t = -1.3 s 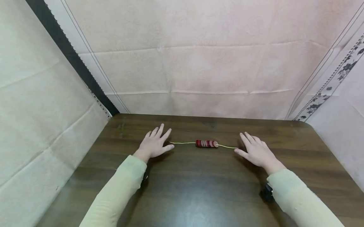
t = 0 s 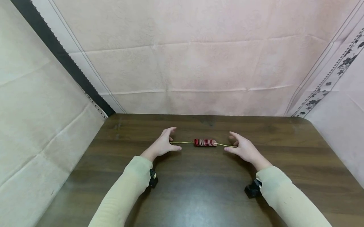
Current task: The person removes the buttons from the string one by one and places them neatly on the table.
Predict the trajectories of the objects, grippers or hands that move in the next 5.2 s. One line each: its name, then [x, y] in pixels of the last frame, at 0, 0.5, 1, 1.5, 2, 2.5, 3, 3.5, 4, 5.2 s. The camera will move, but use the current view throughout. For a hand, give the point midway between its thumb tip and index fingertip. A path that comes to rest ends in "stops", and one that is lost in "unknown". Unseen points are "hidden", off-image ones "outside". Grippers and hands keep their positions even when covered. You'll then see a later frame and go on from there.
left hand: [177, 137] [182, 138] [187, 139] [190, 140] [194, 141] [197, 142] [197, 143] [198, 143] [198, 141] [199, 139]
right hand: [226, 140] [221, 140] [215, 140] [212, 141] [210, 140] [208, 141] [203, 143] [203, 143] [203, 142] [199, 142]

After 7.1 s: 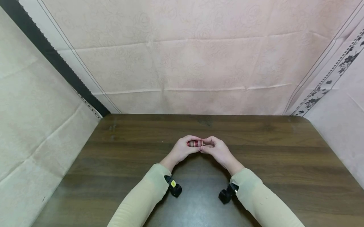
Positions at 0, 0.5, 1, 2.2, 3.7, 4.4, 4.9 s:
green string with stacked buttons: [195, 143] [196, 144] [196, 145] [194, 143] [189, 142] stops
pink button: [202, 143] [203, 144] [203, 145] [203, 143] [218, 141] [224, 141] [228, 144]
left hand: [200, 144] [202, 144] [202, 145] [201, 144] [194, 141] stops
right hand: [200, 145] [201, 146] [201, 146] [201, 144] [216, 142] [222, 142] [226, 144]

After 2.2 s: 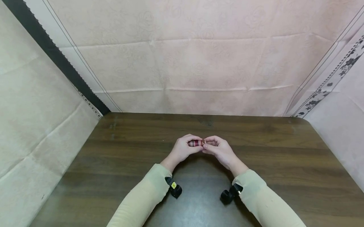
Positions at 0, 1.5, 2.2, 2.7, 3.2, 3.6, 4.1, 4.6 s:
green string with stacked buttons: [196, 143] [191, 142] stops
pink button: [205, 143] [220, 141] [225, 142] [229, 144] [229, 145] [228, 146] [228, 147] hidden
left hand: [202, 144] [195, 141] stops
right hand: [202, 144] [217, 142] [223, 143] [227, 145] [227, 146] [226, 147] [225, 147] [221, 142]

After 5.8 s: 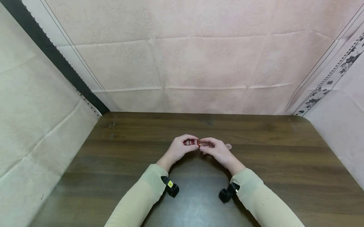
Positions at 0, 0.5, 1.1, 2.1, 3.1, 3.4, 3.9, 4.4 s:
red button: [198, 143] [199, 143] [199, 144] [202, 144] [210, 143] [215, 143] [222, 141] [228, 141]
right hand: [199, 144] [198, 145] [198, 145] [199, 145] [208, 144] [212, 144] [220, 143] [226, 142]

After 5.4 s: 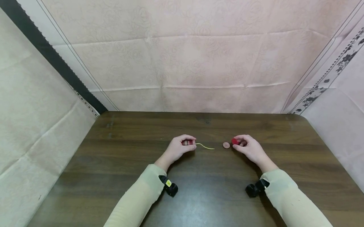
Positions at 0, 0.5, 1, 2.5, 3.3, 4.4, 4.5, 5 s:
pink button: hidden hidden hidden hidden [196, 143] [205, 142] [207, 143] [213, 142]
right hand: [233, 142] [231, 145] [232, 145] [199, 143] [194, 145] [204, 143] [205, 143] [210, 143]

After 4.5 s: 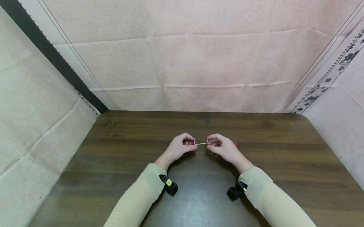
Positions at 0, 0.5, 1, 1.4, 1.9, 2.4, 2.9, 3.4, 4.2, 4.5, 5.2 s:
pink button: [208, 142] [214, 141] [221, 141] [229, 140] [236, 141] [242, 142] [244, 144] stops
right hand: [206, 142] [211, 142] [219, 142] [227, 141] [234, 141] [240, 142] [242, 143] [240, 144] [240, 145] [241, 144] [240, 138]

